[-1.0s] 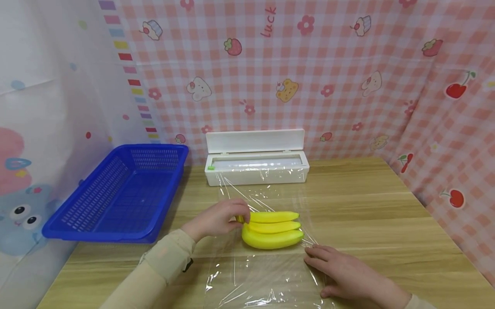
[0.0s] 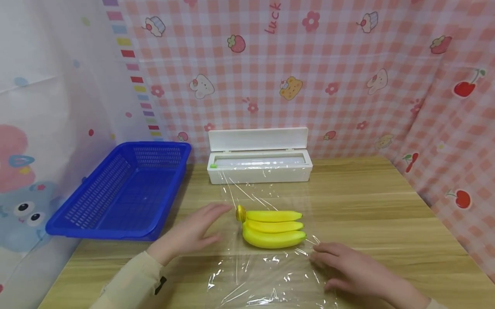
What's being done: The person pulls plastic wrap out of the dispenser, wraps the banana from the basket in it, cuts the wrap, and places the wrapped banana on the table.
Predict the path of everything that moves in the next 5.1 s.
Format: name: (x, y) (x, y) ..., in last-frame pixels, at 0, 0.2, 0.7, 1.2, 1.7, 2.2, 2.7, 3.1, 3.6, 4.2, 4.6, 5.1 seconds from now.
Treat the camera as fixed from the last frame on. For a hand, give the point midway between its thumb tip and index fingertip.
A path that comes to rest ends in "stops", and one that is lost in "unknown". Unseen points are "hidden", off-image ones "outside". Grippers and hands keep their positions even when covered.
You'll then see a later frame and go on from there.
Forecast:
clear plastic wrap sheet: (267, 249) (267, 249) (267, 249) (267, 249) (268, 249) (268, 249) (268, 249) (268, 244) (268, 238) (268, 234) (269, 230) (269, 226)
left hand: (227, 219) (223, 228) (216, 263) (209, 292) (210, 299) (207, 294) (208, 287) (204, 274) (203, 262) (204, 254) (204, 247) (204, 243)
right hand: (312, 267) (316, 271) (326, 292) (327, 299) (327, 302) (328, 304) (331, 295) (329, 281) (332, 268) (336, 259) (341, 255) (343, 246)

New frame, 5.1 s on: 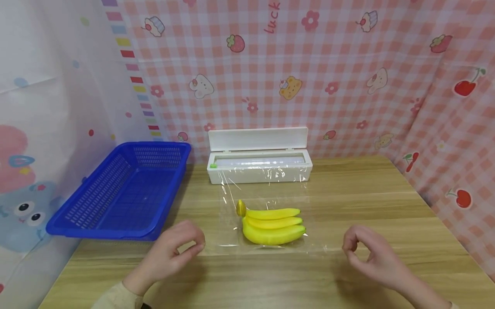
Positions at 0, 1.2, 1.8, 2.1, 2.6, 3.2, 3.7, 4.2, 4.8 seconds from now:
clear plastic wrap sheet: (269, 226) (268, 216) (268, 214) stops
left hand: (203, 243) (208, 212) (211, 203) (214, 198) (215, 194) (217, 193) (217, 193) (217, 196) (216, 199)
right hand: (342, 245) (331, 217) (327, 205) (326, 202) (325, 200) (325, 197) (323, 195) (318, 191) (314, 192)

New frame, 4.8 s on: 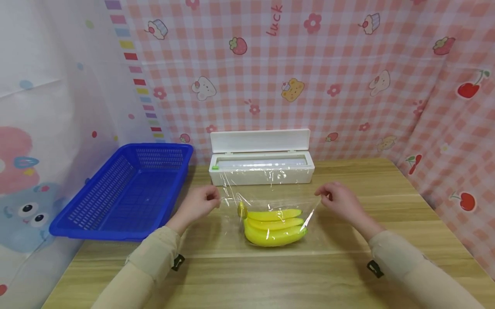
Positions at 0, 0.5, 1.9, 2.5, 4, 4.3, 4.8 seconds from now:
left hand: (218, 201) (219, 204) (219, 206) (223, 194) (249, 223) stops
right hand: (316, 194) (312, 200) (306, 207) (308, 204) (292, 228) stops

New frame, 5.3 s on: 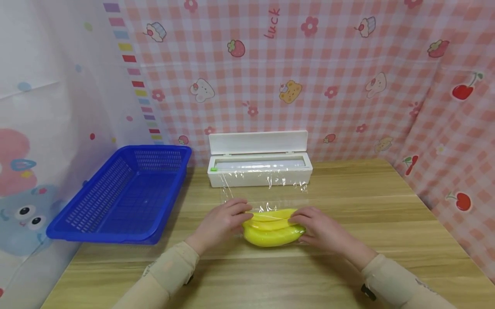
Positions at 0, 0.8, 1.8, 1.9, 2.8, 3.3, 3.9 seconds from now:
yellow banana bunch: (272, 227) (272, 226) (270, 213) (269, 212) (266, 205) (265, 202) (265, 198)
clear plastic wrap sheet: (268, 213) (268, 211) (267, 204) (267, 203) (265, 199) (265, 197) (264, 194)
left hand: (248, 220) (247, 215) (246, 199) (245, 197) (243, 191) (242, 188) (241, 185)
right hand: (290, 227) (291, 225) (290, 204) (290, 202) (289, 193) (288, 191) (285, 188)

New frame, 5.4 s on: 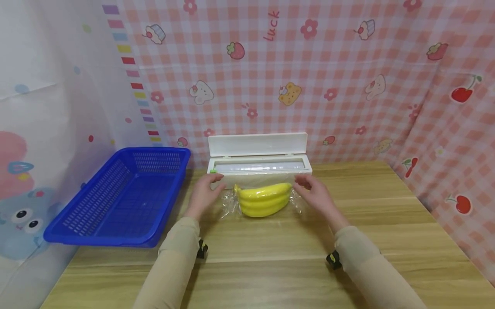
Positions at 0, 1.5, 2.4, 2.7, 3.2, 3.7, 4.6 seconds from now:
left hand: (225, 178) (217, 169) stops
right hand: (291, 180) (266, 181) (250, 155) (244, 149) (236, 147) (228, 153) (215, 165)

